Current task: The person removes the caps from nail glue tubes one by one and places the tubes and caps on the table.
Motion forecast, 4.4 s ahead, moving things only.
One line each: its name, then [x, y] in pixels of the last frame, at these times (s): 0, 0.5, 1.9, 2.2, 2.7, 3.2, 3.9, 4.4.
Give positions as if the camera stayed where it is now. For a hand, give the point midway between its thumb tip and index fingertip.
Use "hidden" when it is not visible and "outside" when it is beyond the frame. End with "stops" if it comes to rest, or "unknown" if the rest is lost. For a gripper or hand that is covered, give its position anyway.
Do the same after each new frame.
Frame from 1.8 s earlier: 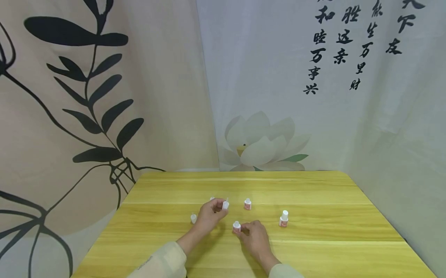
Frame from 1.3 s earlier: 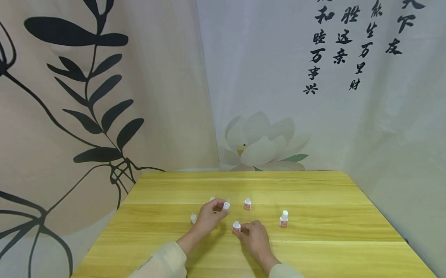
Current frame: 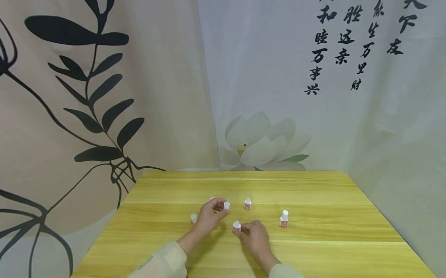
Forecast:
white brush cap: [226, 205] [227, 205] [228, 209] [227, 210] [227, 215] [226, 223] [227, 232] [228, 235]
left hand: [224, 206] [225, 206] [226, 209] [225, 211] [225, 216] [223, 225] [225, 234] [225, 237]

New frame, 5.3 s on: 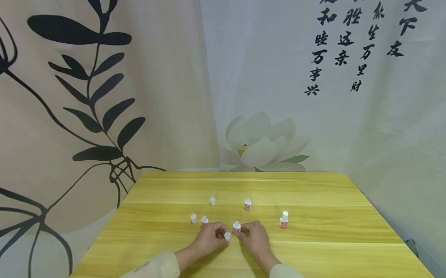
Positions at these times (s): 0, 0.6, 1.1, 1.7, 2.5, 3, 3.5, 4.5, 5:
left hand: [225, 239] [224, 235] [220, 224] [227, 203] [259, 191] [275, 201] [278, 210] [280, 215] [280, 218]
right hand: [233, 232] [233, 233] [236, 226] [248, 203] [278, 191] [287, 193] [289, 199] [286, 205] [287, 206]

